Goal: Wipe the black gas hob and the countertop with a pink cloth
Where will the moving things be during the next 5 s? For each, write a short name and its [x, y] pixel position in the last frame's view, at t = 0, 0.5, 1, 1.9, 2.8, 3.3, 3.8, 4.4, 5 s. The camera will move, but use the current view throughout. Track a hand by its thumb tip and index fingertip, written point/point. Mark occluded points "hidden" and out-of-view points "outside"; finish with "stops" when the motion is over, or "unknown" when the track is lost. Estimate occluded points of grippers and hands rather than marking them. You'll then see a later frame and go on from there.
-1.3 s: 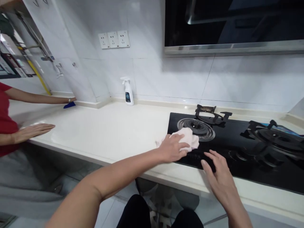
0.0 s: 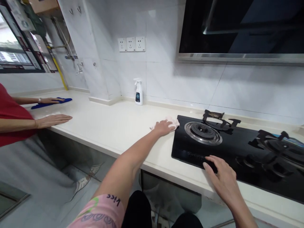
pink cloth: [169, 124] [167, 155] [119, 133] [135, 150] [182, 161] [230, 177] [223, 176] [207, 175] outside
left hand: [176, 127]/[172, 123] [167, 167]/[170, 154] [125, 131]/[122, 125] [141, 148]/[143, 141] [197, 178]/[197, 166] [257, 199]/[253, 185] [212, 195]/[225, 181] [179, 165]/[178, 158] [171, 157]/[170, 151]
right hand: [206, 164]/[205, 160] [204, 168]/[203, 163] [202, 171]/[203, 165] [203, 168]/[202, 162] [240, 169]/[229, 162] [278, 185]/[263, 178] [217, 179]/[217, 165] [201, 181]/[207, 173] outside

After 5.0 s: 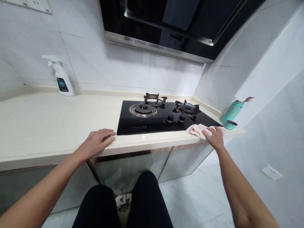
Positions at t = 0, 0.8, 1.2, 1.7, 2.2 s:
pink cloth: [203, 131] [134, 143] [179, 139] [161, 140] [138, 142]
right hand: [203, 130]/[206, 130] [125, 152]/[133, 141] [176, 147]/[177, 136] unknown

